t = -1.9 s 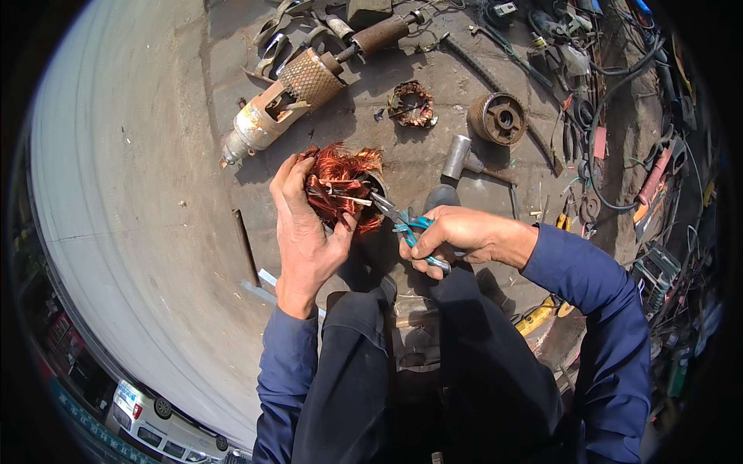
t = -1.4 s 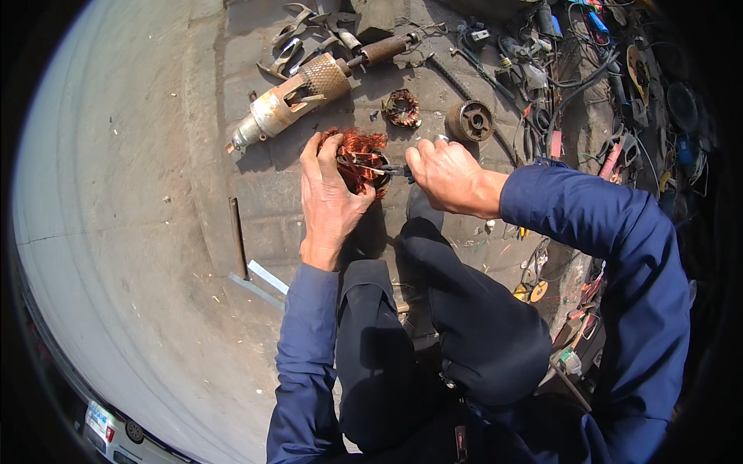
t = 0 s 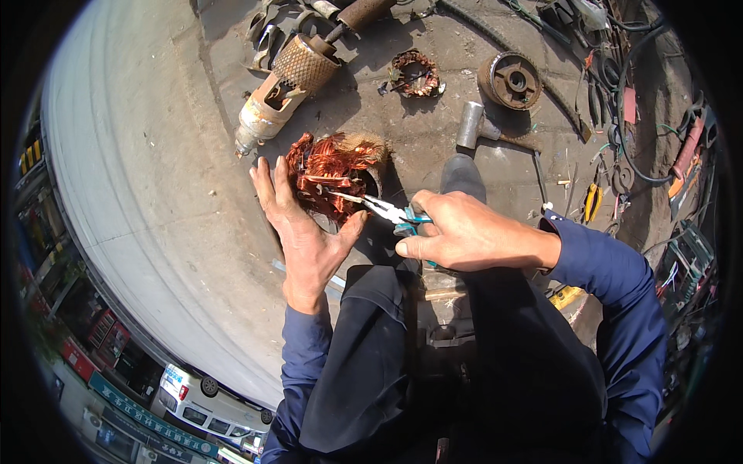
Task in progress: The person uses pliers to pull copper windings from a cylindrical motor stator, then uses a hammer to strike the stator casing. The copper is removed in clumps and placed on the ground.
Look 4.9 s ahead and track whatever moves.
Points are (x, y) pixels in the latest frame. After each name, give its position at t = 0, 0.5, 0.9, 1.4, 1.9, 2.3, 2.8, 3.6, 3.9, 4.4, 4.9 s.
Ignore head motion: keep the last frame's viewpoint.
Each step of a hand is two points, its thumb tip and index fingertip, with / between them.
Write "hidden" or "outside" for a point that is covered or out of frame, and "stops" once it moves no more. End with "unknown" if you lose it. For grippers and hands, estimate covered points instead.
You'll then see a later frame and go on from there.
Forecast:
teal-handled needle-nose pliers: (403, 217) (423, 220) (416, 199) (403, 188) (391, 199) (397, 189) (405, 196) (396, 181) (399, 183) (394, 184) (388, 192)
knurled cylindrical stator casing: (366, 154) (375, 153) (373, 153) (371, 155) (369, 157) (368, 155) (368, 162) (376, 166) (375, 167) (371, 163) (369, 157)
left hand: (365, 211)/(284, 158) (358, 197)/(320, 146) (356, 196)/(320, 144) (357, 195)/(323, 145) (358, 195)/(325, 145) (360, 196)/(325, 146) (361, 195)/(321, 158) (358, 189)/(313, 154) (359, 192)/(315, 156) (357, 189)/(309, 155) (348, 203)/(301, 154)
right hand: (410, 245)/(430, 222) (434, 232)/(438, 240) (434, 213)/(436, 205) (422, 203)/(424, 204) (403, 230)/(402, 237) (414, 221)/(416, 225) (425, 216)/(423, 201) (407, 196)/(414, 180) (409, 195)/(416, 183) (396, 195)/(400, 184) (396, 202)/(398, 186)

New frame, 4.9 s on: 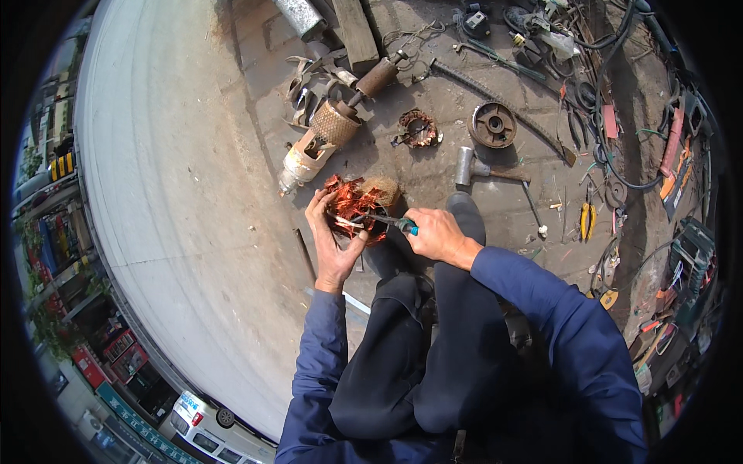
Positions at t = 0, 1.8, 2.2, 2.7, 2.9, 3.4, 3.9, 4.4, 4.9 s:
teal-handled needle-nose pliers: (401, 224) (396, 245) (412, 248) (408, 238) (401, 229) (404, 233) (407, 226) (399, 217) (400, 247)
bundle of copper windings: (352, 204) (340, 199) (343, 205) (341, 206) (343, 205) (344, 206) (345, 202) (346, 208) (340, 215)
left hand: (367, 229)/(332, 191) (362, 206)/(318, 194) (357, 218)/(318, 199) (355, 219)/(318, 198) (356, 218)/(319, 197) (356, 222)/(319, 197) (354, 217)/(320, 194) (353, 227)/(318, 202) (360, 231)/(313, 208)
right hand: (407, 232)/(409, 220) (398, 261)/(406, 246) (416, 267)/(427, 262) (409, 254)/(423, 262) (404, 244)/(420, 250) (413, 258)/(413, 257) (420, 238)/(419, 223) (409, 225)/(397, 210) (419, 268)/(426, 253)

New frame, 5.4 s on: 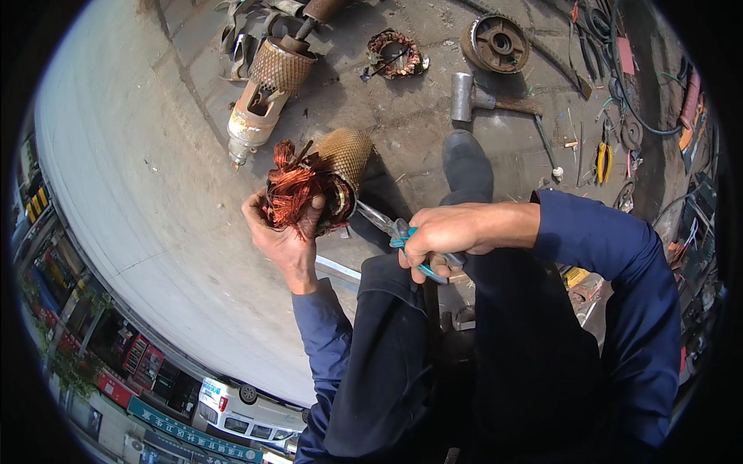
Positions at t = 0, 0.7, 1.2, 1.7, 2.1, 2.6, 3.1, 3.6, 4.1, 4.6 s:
teal-handled needle-nose pliers: (398, 232) (367, 225) (374, 224) (374, 217) (390, 219) (416, 194) (401, 169) (379, 170) (396, 173) (397, 167)
bundle of copper windings: (295, 191) (288, 192) (293, 191) (293, 190) (296, 193) (308, 190) (314, 170) (323, 166) (320, 165) (312, 178)
knurled cylindrical stator casing: (344, 159) (341, 158) (344, 156) (343, 158) (345, 154) (337, 152) (346, 195) (346, 200) (347, 195) (343, 200)
left hand: (319, 195)/(268, 189) (300, 197)/(264, 189) (303, 198)/(266, 190) (302, 200)/(265, 189) (308, 206)/(264, 195) (326, 202)/(276, 197) (339, 191)/(293, 172) (341, 185)/(296, 166) (340, 185)/(296, 167) (325, 207)/(283, 174)
right hand: (410, 264)/(420, 272) (370, 254)/(371, 267) (374, 250)/(383, 259) (378, 227)/(379, 214) (403, 230)/(406, 217) (440, 208)/(446, 197) (429, 190)/(444, 185) (405, 181)/(426, 167) (418, 193)/(431, 191) (432, 181)/(408, 159)

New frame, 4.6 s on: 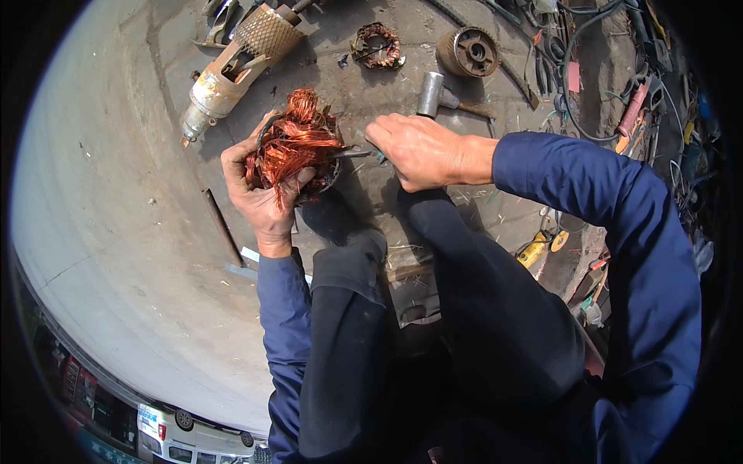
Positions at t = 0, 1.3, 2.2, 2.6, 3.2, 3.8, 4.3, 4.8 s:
teal-handled needle-nose pliers: (367, 152) (372, 182) (353, 191) (339, 184) (341, 189) (350, 176) (354, 181) (356, 170)
bundle of copper windings: (295, 145) (259, 160) (259, 160) (261, 160) (258, 157) (261, 159) (255, 162) (254, 160)
knurled cylindrical stator casing: (326, 172) (317, 129) (317, 129) (319, 128) (317, 129) (318, 129) (314, 132) (311, 131)
left hand: (310, 175)/(258, 142) (282, 172)/(230, 166) (282, 173)/(228, 167) (283, 170)/(231, 166) (270, 170)/(227, 162) (280, 174)/(230, 158) (258, 172)/(229, 160) (247, 184)/(249, 160)
right hand: (400, 168)/(380, 143) (395, 208)/(384, 214) (369, 204)/(364, 217) (344, 204)/(342, 215) (357, 225)/(345, 221) (368, 213)/(373, 209) (361, 200)/(362, 207) (364, 193)/(367, 190)

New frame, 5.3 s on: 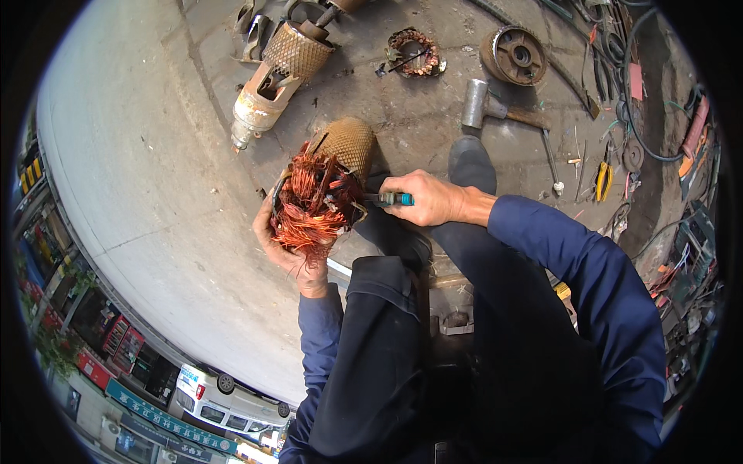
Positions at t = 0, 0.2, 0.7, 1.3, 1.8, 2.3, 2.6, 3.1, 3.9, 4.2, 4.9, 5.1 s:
teal-handled needle-nose pliers: (388, 200) (379, 206) (368, 226) (407, 216) (408, 207) (396, 187) (393, 186) (375, 197) (379, 181) (381, 174) (386, 208) (363, 200)
bundle of copper windings: (312, 203) (307, 203) (287, 184) (291, 185) (294, 186) (294, 188) (291, 189) (296, 189) (301, 202) (290, 197) (288, 192) (284, 191)
left hand: (332, 238)/(264, 198) (336, 228)/(252, 197) (323, 184)/(258, 183) (300, 183)/(261, 173) (300, 186)/(264, 174) (313, 185)/(257, 182) (302, 190)/(264, 173) (311, 193)/(257, 181) (313, 203)/(253, 198) (294, 197)/(257, 180) (294, 193)/(260, 172) (286, 193)/(258, 171)
right hand: (389, 212)/(383, 199) (381, 218)/(376, 203) (377, 244)/(385, 239) (421, 242)/(435, 246) (420, 236)/(444, 249) (416, 209)/(433, 225) (421, 207)/(436, 212) (384, 231)/(386, 239) (421, 182)/(413, 163) (421, 178)/(414, 160) (397, 239)/(407, 253) (371, 227)/(383, 241)

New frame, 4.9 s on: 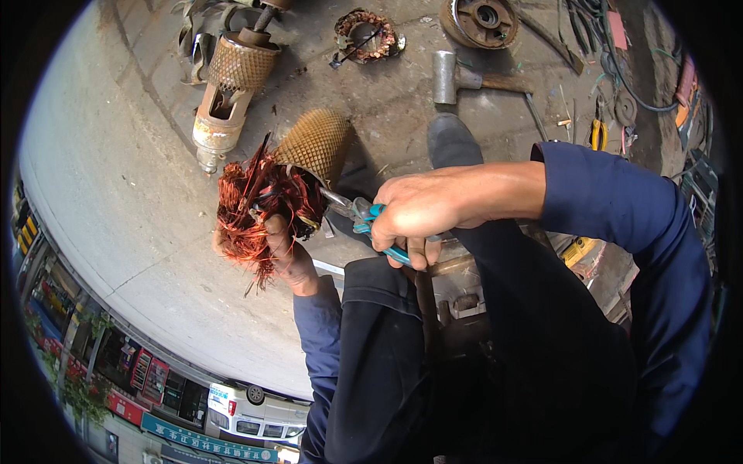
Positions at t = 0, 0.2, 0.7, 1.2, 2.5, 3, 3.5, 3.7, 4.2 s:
teal-handled needle-nose pliers: (362, 213) (337, 208) (360, 211) (358, 200) (413, 229) (390, 207) (380, 208) (376, 173) (424, 205)
bundle of copper windings: (260, 212) (257, 212) (263, 212) (263, 217) (271, 207) (272, 202) (274, 209) (280, 212) (258, 218)
knurled cylindrical stator casing: (315, 145) (313, 145) (316, 145) (308, 145) (337, 143) (340, 140) (340, 141) (343, 138) (325, 148)
left hand: (265, 214)/(229, 197) (257, 215)/(227, 196) (271, 210)/(229, 214) (277, 229)/(230, 226) (258, 216)/(245, 186) (259, 214)/(245, 187) (264, 215)/(246, 191) (276, 221)/(246, 198) (232, 230)/(231, 198)
right hand: (379, 246)/(394, 258) (349, 237)/(366, 248) (365, 233)/(371, 226) (387, 214)/(370, 195) (451, 264)/(434, 267) (423, 245)/(391, 226) (399, 218)/(401, 208) (403, 176)/(394, 156) (457, 232)/(467, 237)

